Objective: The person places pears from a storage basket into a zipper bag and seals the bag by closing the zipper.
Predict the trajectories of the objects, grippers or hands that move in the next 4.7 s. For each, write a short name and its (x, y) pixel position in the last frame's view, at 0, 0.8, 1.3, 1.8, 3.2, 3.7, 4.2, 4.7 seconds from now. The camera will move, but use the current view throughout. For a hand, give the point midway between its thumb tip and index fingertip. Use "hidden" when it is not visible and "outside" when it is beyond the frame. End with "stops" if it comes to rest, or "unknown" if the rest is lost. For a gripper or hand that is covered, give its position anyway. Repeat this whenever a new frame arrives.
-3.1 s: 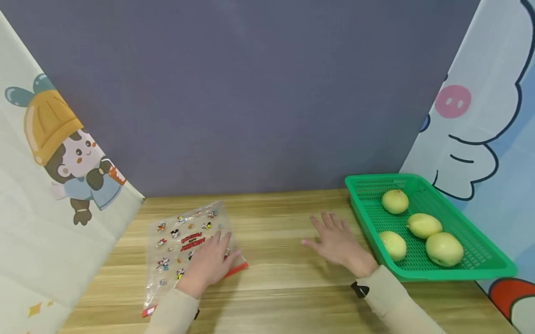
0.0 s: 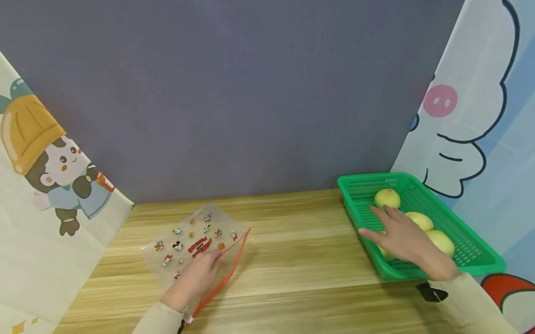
clear cartoon zipper bag with red zip: (196, 256) (204, 261) (206, 261) (208, 261) (214, 262) (218, 261) stops
yellow pear: (385, 249) (385, 249) (385, 249) (385, 249) hidden (386, 242) (387, 236) (388, 230)
left hand: (224, 265) (236, 260) (238, 262) (239, 263) (246, 261) (250, 259) (249, 256) (251, 253)
right hand: (369, 219) (380, 225) (383, 227) (381, 236) unknown

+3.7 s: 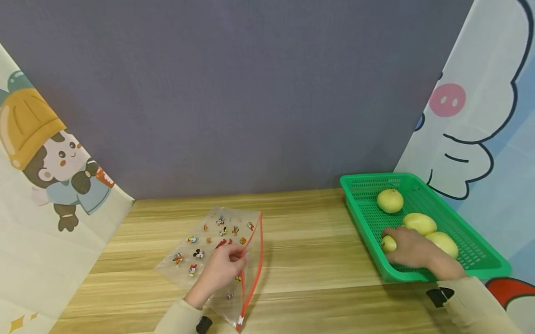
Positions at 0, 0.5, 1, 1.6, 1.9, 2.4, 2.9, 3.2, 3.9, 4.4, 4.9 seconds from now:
clear cartoon zipper bag with red zip: (217, 260) (218, 259) (218, 258) (221, 256) (222, 255) (227, 254) (231, 253) (233, 252) (237, 249) (241, 249) (242, 249)
yellow pear: (391, 244) (392, 237) (393, 231) (382, 226) (377, 227) (362, 226) (348, 225) (339, 225) (319, 226) (307, 227) (299, 231)
left hand: (250, 258) (249, 255) (251, 252) (252, 248) (252, 247) (256, 245) (259, 243) (260, 242) (264, 238) (268, 236) (270, 236)
right hand: (390, 250) (389, 243) (389, 236) (378, 230) (371, 230) (358, 229) (343, 227) (333, 227) (313, 228) (301, 230) (292, 235)

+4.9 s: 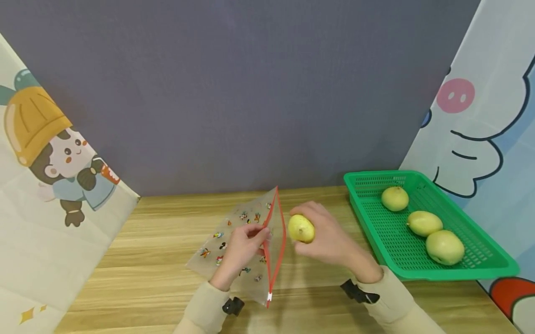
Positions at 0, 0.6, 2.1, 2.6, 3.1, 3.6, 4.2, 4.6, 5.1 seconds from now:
clear cartoon zipper bag with red zip: (245, 246) (248, 246) (254, 245) (265, 245) stops
yellow pear: (301, 229) (288, 230) (292, 239) (302, 240) (304, 236) (291, 240) (273, 263) (265, 252) (265, 253)
right hand: (294, 233) (279, 233) (288, 242) (300, 243) (300, 239) (287, 241) (289, 245) (301, 241) (315, 236)

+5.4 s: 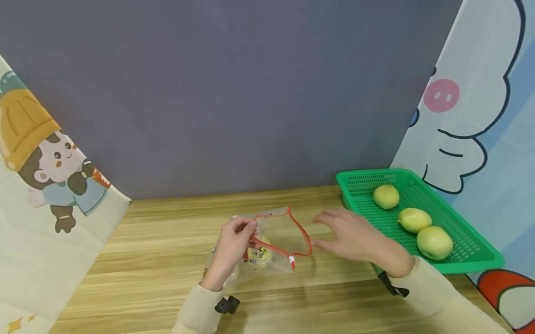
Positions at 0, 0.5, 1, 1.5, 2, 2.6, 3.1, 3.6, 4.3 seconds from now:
right hand: (315, 233) (325, 221) (342, 212) (358, 207) (376, 212) (395, 215) (412, 218) (420, 224) (424, 233)

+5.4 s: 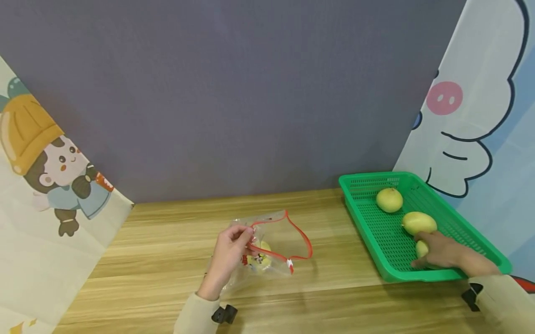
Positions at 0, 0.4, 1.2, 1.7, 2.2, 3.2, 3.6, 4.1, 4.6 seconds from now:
large yellow pear: (428, 249) (425, 244) (415, 229) (406, 224) (397, 222) (384, 220) (367, 218) (355, 221) (345, 219)
left hand: (256, 234) (256, 234) (256, 233) (257, 233) (257, 232) (261, 222) stops
right hand: (419, 254) (421, 249) (414, 236) (406, 228) (397, 222) (375, 220) (368, 221) (357, 220) (344, 218)

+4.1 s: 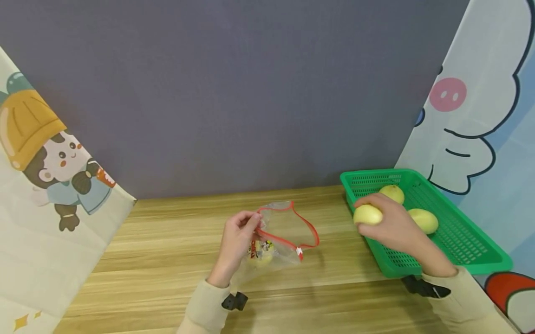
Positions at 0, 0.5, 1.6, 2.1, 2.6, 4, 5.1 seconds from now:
large yellow pear: (368, 216) (356, 214) (318, 222) (307, 226) (303, 229) (274, 259) (274, 262)
right hand: (360, 217) (347, 215) (310, 222) (298, 227) (293, 231) (293, 230) (309, 216)

